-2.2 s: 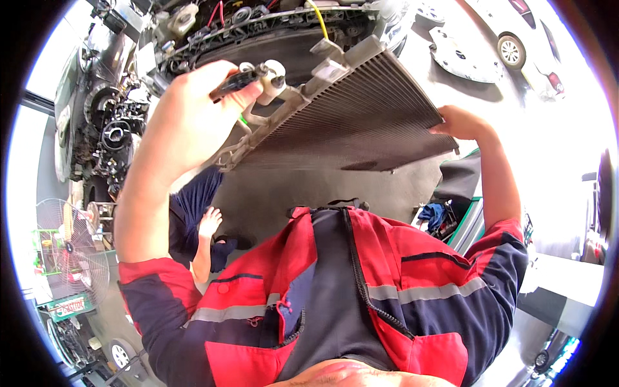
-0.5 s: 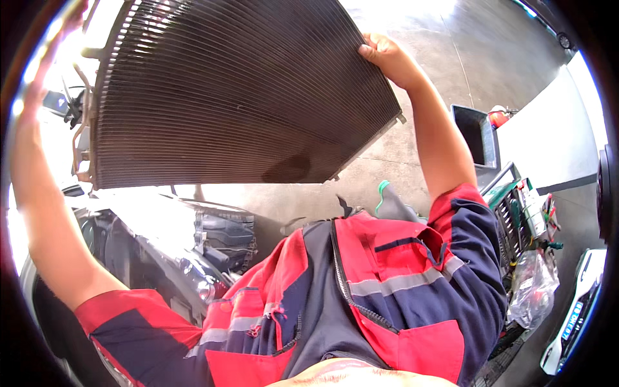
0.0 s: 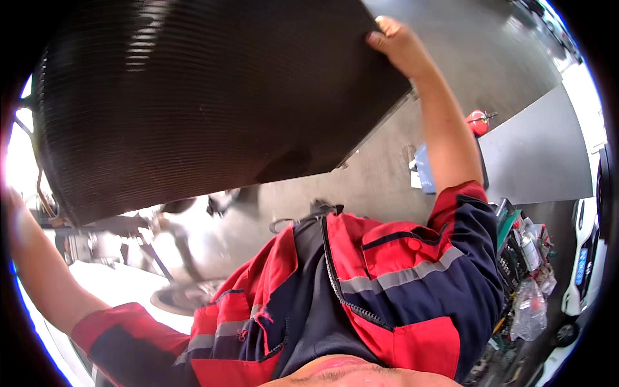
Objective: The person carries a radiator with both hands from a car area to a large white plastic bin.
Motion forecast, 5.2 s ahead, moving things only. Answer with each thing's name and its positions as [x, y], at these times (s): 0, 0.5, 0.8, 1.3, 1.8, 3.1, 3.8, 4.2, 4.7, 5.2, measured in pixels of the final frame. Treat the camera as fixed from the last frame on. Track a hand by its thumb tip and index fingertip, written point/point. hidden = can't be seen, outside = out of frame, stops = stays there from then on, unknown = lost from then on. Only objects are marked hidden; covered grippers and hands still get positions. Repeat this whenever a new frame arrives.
large finned radiator: [213, 97] outside outside outside outside outside outside outside outside outside
right hand: [362, 36]/[365, 39] [392, 37]/[370, 35] outside outside outside outside outside outside outside outside

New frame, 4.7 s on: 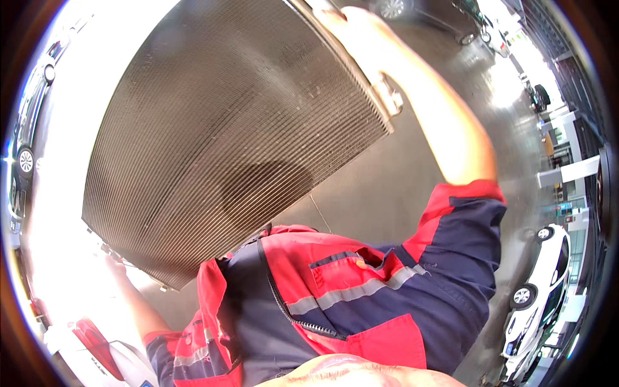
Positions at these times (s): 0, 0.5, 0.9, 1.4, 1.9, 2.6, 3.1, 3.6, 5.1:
large finned radiator: [227, 140] [244, 140] [249, 172] [209, 159] [161, 132] [129, 126] [122, 79] [114, 63] [115, 21]
black marker pen: hidden hidden hidden [90, 261] [46, 215] [42, 187] [45, 124] [49, 101] [70, 40]
left hand: [101, 250]/[107, 245] [101, 253]/[110, 240] [113, 302]/[114, 291] [88, 253]/[98, 243] [44, 202]/[60, 199] [41, 176]/[52, 174] [47, 111]/[55, 116] [52, 90]/[59, 94] [74, 35]/[77, 39]
right hand: [319, 18]/[334, 27] [355, 93]/[356, 93] [347, 117]/[345, 113] [372, 92]/[368, 91] [352, 90]/[348, 90] [304, 88]/[298, 88] [255, 42]/[256, 46] [233, 19]/[235, 23] outside

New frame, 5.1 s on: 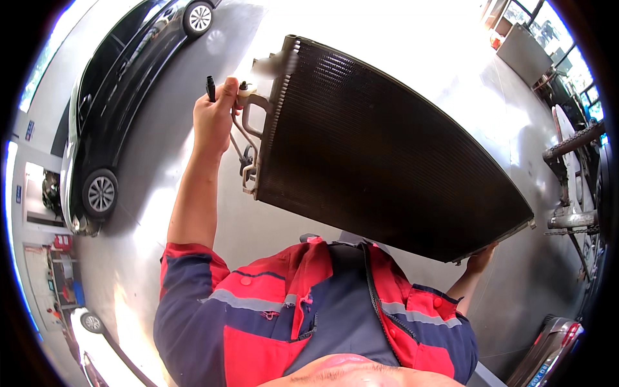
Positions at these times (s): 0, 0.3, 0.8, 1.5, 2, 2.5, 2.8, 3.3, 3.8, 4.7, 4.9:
large finned radiator: [387, 155] [392, 91] [391, 47] [400, 16] outside [381, 9] outside outside outside outside outside
black marker pen: [211, 89] [243, 23] [273, 10] outside outside outside outside outside outside outside outside
left hand: [228, 76]/[242, 96] [262, 15]/[269, 32] [278, 4]/[286, 16] outside outside outside outside outside outside outside outside
right hand: [498, 243]/[493, 229] [503, 184]/[495, 177] [494, 111]/[486, 108] [477, 68]/[475, 69] [480, 38]/[480, 39] [462, 47]/[460, 46] [445, 24]/[444, 25] [433, 11]/[439, 14] outside outside outside

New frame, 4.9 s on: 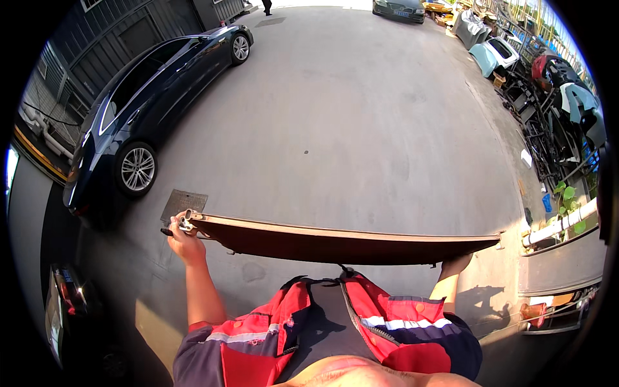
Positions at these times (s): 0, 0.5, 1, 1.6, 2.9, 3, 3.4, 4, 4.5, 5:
large finned radiator: [339, 245] [331, 140] [318, 85] [302, 63] [296, 17] [297, 15] [298, 11] [297, 6] [294, 5] [293, 4]
black marker pen: [167, 232] [203, 140] [228, 78] [243, 65] [256, 17] [260, 14] [264, 10] [271, 6] stops
left hand: [169, 220]/[185, 212] [207, 130]/[218, 129] [232, 72]/[241, 73] [245, 60]/[251, 61] [258, 15]/[261, 17] [262, 13]/[265, 14] [265, 9]/[268, 10] [272, 5]/[274, 6] stops
right hand: [472, 243]/[466, 234] [457, 154]/[450, 152] [424, 105]/[420, 106] [385, 57]/[383, 59] [345, 18]/[344, 20] [344, 17]/[344, 19] [338, 12]/[337, 14] [329, 6]/[331, 7] [322, 5]/[322, 6] [318, 2]/[318, 4]

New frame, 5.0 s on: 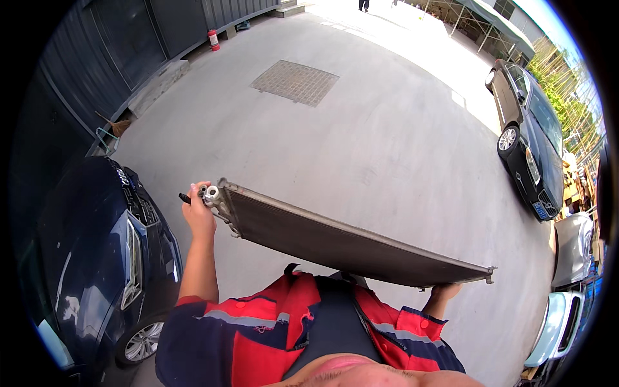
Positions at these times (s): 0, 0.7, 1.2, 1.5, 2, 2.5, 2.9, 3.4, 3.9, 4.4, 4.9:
large finned radiator: [348, 242] [355, 91] [353, 46] [356, 36] [347, 24] [346, 13] [346, 9] outside outside stops
black marker pen: [185, 198] [252, 72] [295, 22] [311, 9] [314, 1] outside outside outside outside stops
left hand: [190, 186]/[206, 186] [255, 65]/[263, 67] [298, 19]/[303, 22] [314, 6]/[316, 11] [320, 1]/[317, 3] outside outside outside outside stops
right hand: [462, 271]/[458, 264] [437, 120]/[433, 119] [424, 81]/[422, 83] [413, 71]/[411, 71] [397, 45]/[395, 46] [387, 35]/[386, 36] [385, 27]/[383, 28] [377, 11]/[376, 13] outside outside outside

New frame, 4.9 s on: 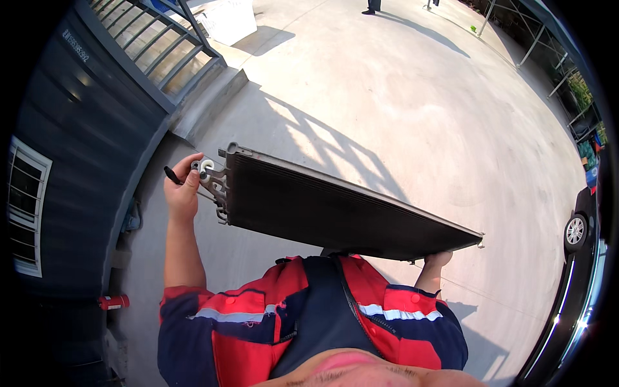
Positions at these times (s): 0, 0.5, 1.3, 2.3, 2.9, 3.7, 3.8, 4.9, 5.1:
large finned radiator: [339, 209] [335, 124] [330, 29] [331, 17] [312, 3] outside outside outside outside
black marker pen: [172, 175] [206, 95] outside outside outside outside outside outside outside
left hand: [192, 170]/[199, 153] [225, 91]/[225, 89] outside/[263, 0] outside outside outside outside outside outside
right hand: [451, 238]/[445, 230] [439, 155]/[433, 150] [417, 67]/[411, 65] [388, 42]/[385, 43] [362, 14]/[359, 16] [336, 2]/[330, 2] [334, 1]/[328, 1] outside outside

